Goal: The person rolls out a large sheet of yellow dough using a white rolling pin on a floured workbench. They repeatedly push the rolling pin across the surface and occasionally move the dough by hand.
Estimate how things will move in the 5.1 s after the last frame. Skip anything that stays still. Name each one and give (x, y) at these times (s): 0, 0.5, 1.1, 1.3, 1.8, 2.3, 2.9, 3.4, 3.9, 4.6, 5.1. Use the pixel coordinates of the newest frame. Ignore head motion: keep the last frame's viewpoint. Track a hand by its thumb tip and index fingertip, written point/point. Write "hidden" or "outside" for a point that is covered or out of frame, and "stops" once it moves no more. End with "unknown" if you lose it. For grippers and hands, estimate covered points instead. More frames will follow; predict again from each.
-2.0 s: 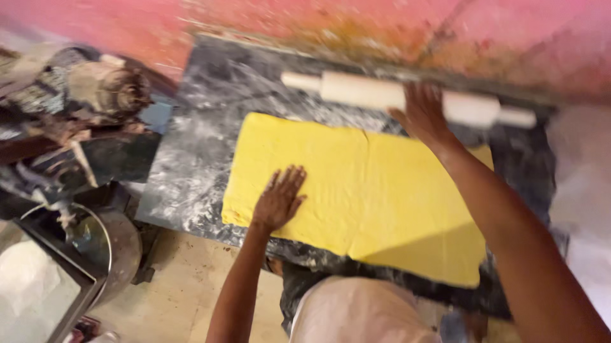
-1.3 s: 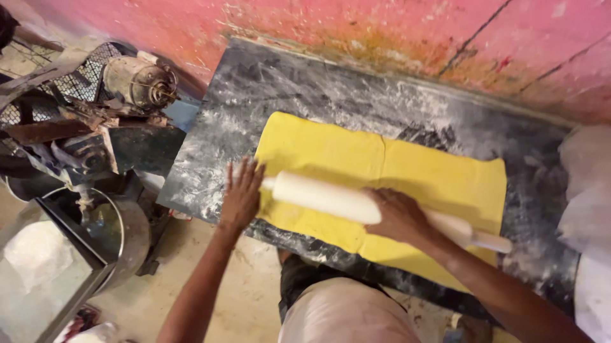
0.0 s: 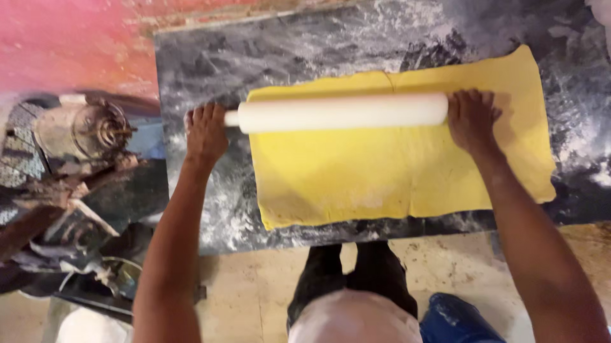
white rolling pin: (344, 112) (343, 248) (388, 98) (380, 59) (419, 237) (458, 163) (463, 130) (484, 235) (435, 172) (469, 220) (474, 89)
left hand: (226, 125)/(221, 108) (222, 269)/(228, 249) (272, 124)/(269, 99) (261, 93)/(260, 66) (296, 260)/(298, 238) (335, 183)/(342, 164) (354, 149)/(350, 136) (361, 237)/(350, 247) (323, 179)/(317, 190) (346, 208)/(339, 221) (366, 96)/(353, 96)
right hand: (452, 102)/(455, 102) (462, 230)/(459, 224) (499, 72)/(501, 72) (499, 35)/(501, 33) (534, 213)/(527, 209) (574, 141)/(574, 136) (582, 104)/(579, 104) (601, 204)/(605, 220) (550, 130)/(548, 143) (587, 200)/(583, 208) (597, 50)/(593, 55)

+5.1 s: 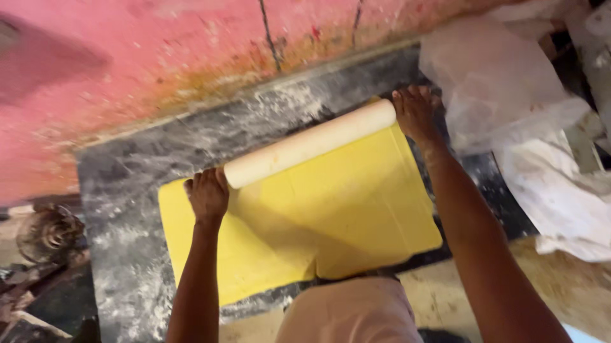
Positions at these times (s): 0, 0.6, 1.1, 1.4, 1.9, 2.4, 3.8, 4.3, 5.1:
white rolling pin: (310, 144) (333, 209) (340, 267) (300, 228) (308, 281) (248, 125) (240, 173) (234, 186) (231, 293)
left hand: (220, 170)/(215, 171) (237, 231)/(232, 240) (239, 278)/(234, 290) (197, 232)/(197, 247) (209, 293)/(207, 313) (150, 145)/(155, 147) (147, 191)/(147, 193) (141, 206)/(141, 207) (127, 313)/(132, 315)
right hand: (395, 94)/(399, 97) (421, 159)/(432, 173) (432, 217)/(447, 235) (398, 190)/(410, 199) (395, 228)/(413, 242) (341, 87)/(349, 90) (331, 140)/(336, 145) (317, 148)/(327, 153) (318, 244)/(332, 252)

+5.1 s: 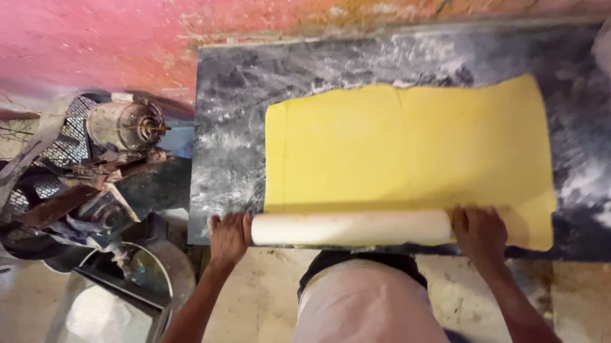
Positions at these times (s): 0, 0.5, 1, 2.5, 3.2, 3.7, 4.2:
white rolling pin: (351, 229) (348, 83) (331, 145) (372, 91) (418, 214) (412, 88) (431, 140)
left hand: (245, 217)/(244, 220) (248, 69)/(246, 70) (230, 130)/(229, 127) (283, 96)/(276, 86) (302, 220)/(306, 203) (320, 101)/(324, 88) (346, 151)/(342, 141)
right hand: (455, 208)/(464, 220) (454, 80)/(452, 85) (429, 137)/(440, 148) (479, 103)/(493, 84) (538, 202)/(538, 209) unknown

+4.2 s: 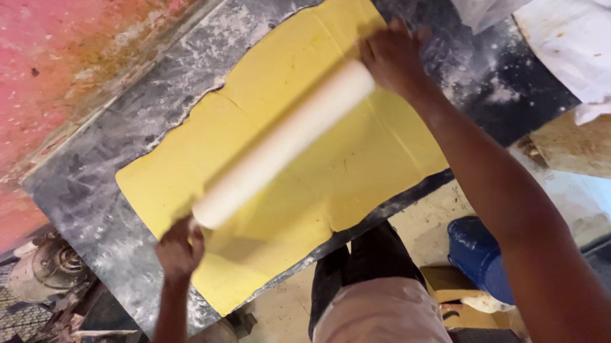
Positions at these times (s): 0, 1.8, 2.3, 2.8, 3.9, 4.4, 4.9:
white rolling pin: (284, 144) (298, 99) (298, 99) (298, 99) (397, 223) (379, 170) (322, 228)
translucent plastic bag: (487, 13) (487, 13) hidden hidden outside stops
left hand: (197, 226)/(192, 214) (311, 235)/(294, 211) (329, 254)/(313, 230) (271, 242)/(245, 227) (291, 325)/(290, 308) (258, 253)/(259, 235) (236, 301)/(233, 285)
right hand: (365, 47)/(378, 55) (439, 56)/(461, 30) unknown

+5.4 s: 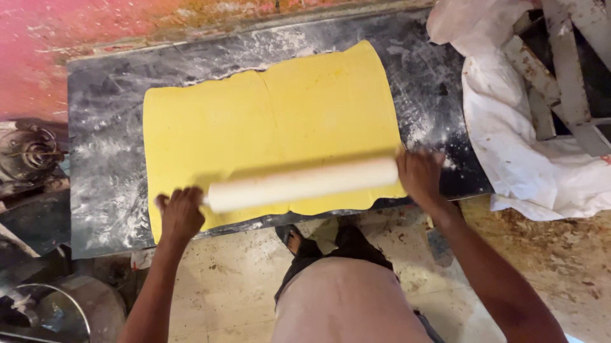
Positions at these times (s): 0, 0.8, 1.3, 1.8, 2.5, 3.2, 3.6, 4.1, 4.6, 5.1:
white rolling pin: (303, 185) (330, 172) (336, 207) (311, 226) (281, 212) (257, 200) (248, 226) (243, 91) (252, 102) (238, 221)
left hand: (188, 212)/(200, 198) (212, 195)/(219, 180) (214, 233)/(226, 218) (194, 257)/(202, 240) (155, 239)/(165, 222) (132, 230)/(141, 213) (126, 252)/(135, 235) (118, 115)/(124, 103) unknown
right hand: (399, 159)/(407, 170) (418, 154)/(427, 169) (426, 177)/(432, 189) (396, 198)/(405, 208) (362, 173)/(373, 185) (339, 167)/(350, 183) (326, 184)/(342, 195) (330, 65)/(338, 70) (319, 73)/(329, 82) (312, 188)/(326, 198)

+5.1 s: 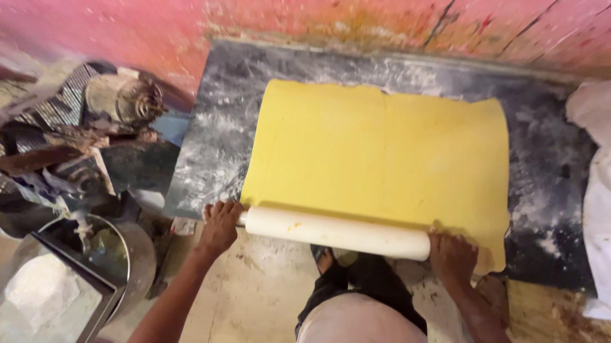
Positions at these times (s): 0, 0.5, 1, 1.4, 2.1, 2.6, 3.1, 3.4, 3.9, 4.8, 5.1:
white rolling pin: (337, 233) (332, 240) (330, 147) (332, 100) (295, 231) (368, 140) (370, 93) (355, 149) (336, 171) (361, 115) (355, 159)
left hand: (229, 222)/(241, 208) (227, 226)/(235, 211) (237, 140)/(240, 125) (247, 79)/(249, 63) (201, 207)/(209, 194) (268, 126)/(279, 112) (281, 78)/(290, 59) (261, 137)/(264, 117) (248, 157)/(248, 145) (257, 126)/(263, 109) (254, 161)/(260, 146)
right hand: (433, 231)/(441, 246) (427, 238)/(437, 254) (421, 149)/(425, 165) (415, 127)/(418, 123) (390, 271)/(398, 247) (453, 177)/(457, 156) (445, 136)/(455, 113) (441, 199)/(450, 178) (426, 201)/(432, 183) (443, 149)/(452, 126) (452, 173)/(454, 153)

